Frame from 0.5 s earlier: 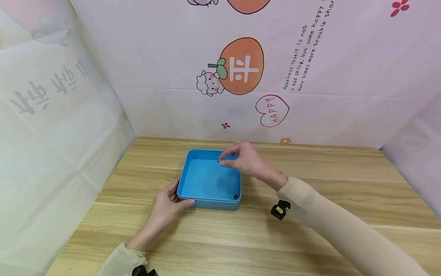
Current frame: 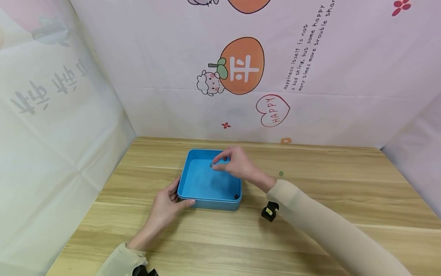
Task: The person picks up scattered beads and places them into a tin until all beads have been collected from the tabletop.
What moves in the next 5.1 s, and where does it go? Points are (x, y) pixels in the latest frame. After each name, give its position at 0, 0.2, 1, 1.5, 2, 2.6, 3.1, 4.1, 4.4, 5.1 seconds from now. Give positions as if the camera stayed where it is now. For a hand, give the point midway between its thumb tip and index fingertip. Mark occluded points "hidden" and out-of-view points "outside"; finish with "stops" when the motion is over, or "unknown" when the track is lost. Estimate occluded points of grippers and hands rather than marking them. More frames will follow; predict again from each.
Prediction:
dark glass bead: (212, 165) (210, 166) (208, 168) (230, 198) stops
right hand: (217, 166) (215, 167) (213, 168) (226, 169) (251, 172) (275, 174) (289, 175) stops

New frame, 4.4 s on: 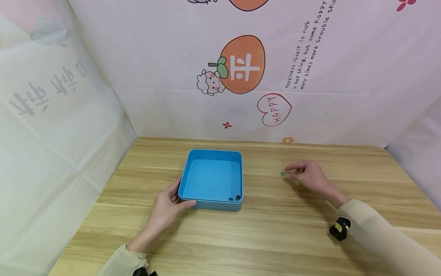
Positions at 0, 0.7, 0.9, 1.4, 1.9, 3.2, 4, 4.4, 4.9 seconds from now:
green glass bead: (283, 174) (283, 174) (283, 174) (283, 173) (284, 174) (275, 170) (262, 162) (252, 158) (235, 157)
right hand: (289, 173) (289, 174) (289, 174) (287, 174) (288, 174) (280, 172) (267, 164) (256, 159) (240, 159)

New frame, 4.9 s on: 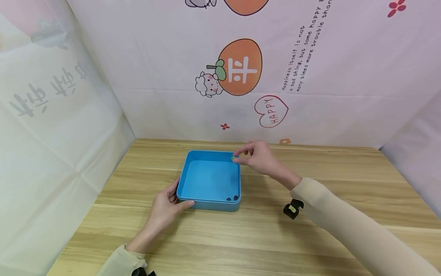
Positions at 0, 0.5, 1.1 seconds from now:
green glass bead: (233, 157) (217, 161) hidden
right hand: (237, 160) (222, 162) unknown

